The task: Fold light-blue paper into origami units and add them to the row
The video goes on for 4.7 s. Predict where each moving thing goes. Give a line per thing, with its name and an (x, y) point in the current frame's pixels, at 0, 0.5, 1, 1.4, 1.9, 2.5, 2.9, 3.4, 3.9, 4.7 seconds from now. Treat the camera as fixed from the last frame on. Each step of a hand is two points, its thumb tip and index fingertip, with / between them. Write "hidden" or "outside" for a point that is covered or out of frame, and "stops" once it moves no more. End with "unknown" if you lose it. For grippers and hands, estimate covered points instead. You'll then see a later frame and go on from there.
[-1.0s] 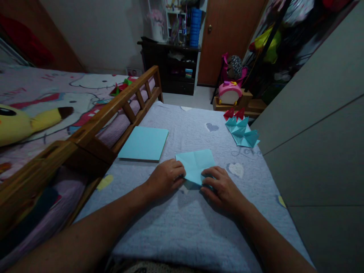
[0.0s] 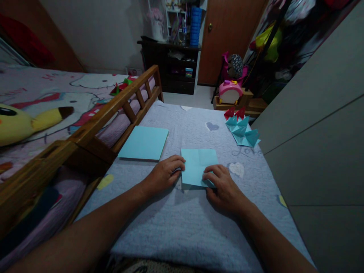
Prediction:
left hand: (179, 171)/(185, 173) (179, 173)/(185, 173) (177, 169)/(185, 169) (185, 185)/(182, 180) (182, 184)/(180, 186) (183, 182)/(182, 183) (181, 178)/(179, 181) stops
right hand: (211, 188)/(202, 182) (209, 186)/(205, 184) (202, 187)/(201, 190) (202, 183)/(200, 185) (206, 180)/(206, 180) (211, 177)/(210, 179) (211, 173)/(211, 174) (210, 172)/(211, 161) (212, 170)/(213, 160) (211, 169)/(213, 164)

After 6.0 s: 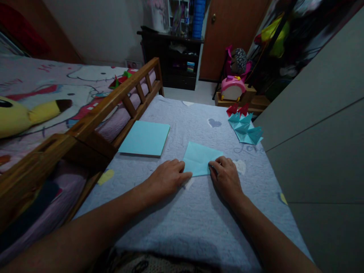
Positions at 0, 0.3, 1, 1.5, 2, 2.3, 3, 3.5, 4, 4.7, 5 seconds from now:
left hand: (186, 179)/(188, 179) (184, 178)/(184, 173) (184, 173)/(180, 178) (182, 174)/(179, 178) (177, 175)/(183, 170) (178, 174)/(184, 172) (185, 201)/(189, 178) (182, 202)/(184, 182) (179, 201)/(182, 182) (184, 197)/(181, 187) (185, 197)/(180, 188)
right hand: (210, 167)/(208, 167) (210, 167)/(208, 166) (206, 170)/(209, 167) (196, 170)/(208, 165) (188, 173)/(205, 165) (187, 173)/(204, 166) (190, 171)/(206, 166) (196, 171)/(210, 166) (207, 170)/(218, 163) (215, 166)/(216, 170) (215, 166)/(216, 170)

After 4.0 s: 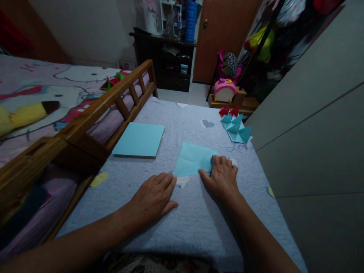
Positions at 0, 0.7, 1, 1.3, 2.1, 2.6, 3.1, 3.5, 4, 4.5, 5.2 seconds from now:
left hand: (175, 201)/(177, 181) (179, 196)/(176, 186) (180, 196)/(175, 188) (180, 196)/(176, 188) (189, 194)/(190, 177) (179, 195)/(181, 180) (176, 186)/(180, 175) (181, 180)/(185, 169) (183, 165)/(185, 168) (181, 162)/(188, 158) (177, 179)/(175, 182)
right hand: (202, 169)/(212, 162) (209, 165)/(210, 168) (209, 165)/(210, 168) (208, 164)/(210, 168) (193, 171)/(202, 168) (210, 168)/(215, 151) (218, 164)/(218, 154) (211, 170)/(210, 167) (210, 173)/(208, 160) (211, 173)/(205, 171) (202, 182)/(195, 178)

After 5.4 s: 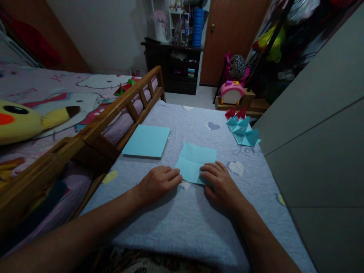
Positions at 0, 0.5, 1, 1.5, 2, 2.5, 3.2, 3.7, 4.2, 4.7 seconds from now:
left hand: (177, 178)/(178, 180) (174, 173)/(175, 176) (174, 176)/(176, 178) (174, 175)/(177, 177) (179, 180)/(177, 180) (175, 174)/(173, 178) (175, 173)/(173, 176) stops
right hand: (208, 186)/(198, 179) (209, 183)/(200, 180) (211, 181)/(203, 179) (211, 180)/(205, 181) (208, 173)/(205, 172) (208, 174)/(204, 177) (204, 166)/(207, 170) (204, 165)/(205, 167) (204, 164)/(206, 160) (205, 164)/(205, 160)

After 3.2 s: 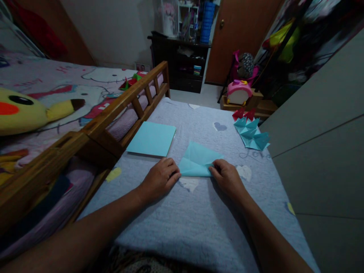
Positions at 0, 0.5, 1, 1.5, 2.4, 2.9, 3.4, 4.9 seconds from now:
left hand: (181, 174)/(179, 177) (180, 172)/(178, 176) (181, 172)/(178, 177) (178, 172)/(177, 177) (197, 201)/(203, 183) (199, 214)/(202, 182) (198, 218)/(197, 183) (177, 175)/(176, 177)
right hand: (211, 168)/(213, 173) (210, 167)/(211, 169) (210, 166)/(212, 162) (211, 166)/(212, 162) (200, 170)/(207, 169) stops

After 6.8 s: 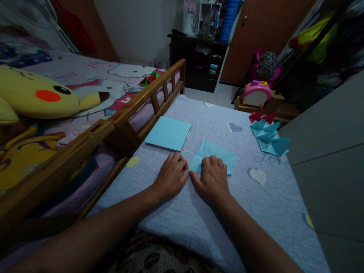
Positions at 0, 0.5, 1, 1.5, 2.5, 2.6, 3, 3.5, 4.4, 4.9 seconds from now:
creased light-blue paper sheet: (212, 157) (212, 157) (212, 157) (213, 157) (211, 159) (210, 159) (211, 159) (212, 160) (220, 163) (218, 160)
left hand: (186, 169)/(187, 171) (180, 171)/(188, 166) (185, 182)/(189, 175) (189, 183)/(191, 169) (190, 188)/(191, 173) (190, 187)/(191, 173) (188, 186)/(191, 173) (187, 185)/(192, 172) (204, 165)/(207, 170) (199, 164)/(207, 167)
right hand: (193, 170)/(202, 168) (193, 169)/(202, 165) (195, 169)/(203, 158) (195, 168)/(204, 154) (215, 171)/(220, 149) (217, 171)/(222, 150) (224, 170)/(232, 152) (236, 168)/(242, 154) (237, 179)/(230, 156) (235, 178)/(230, 173)

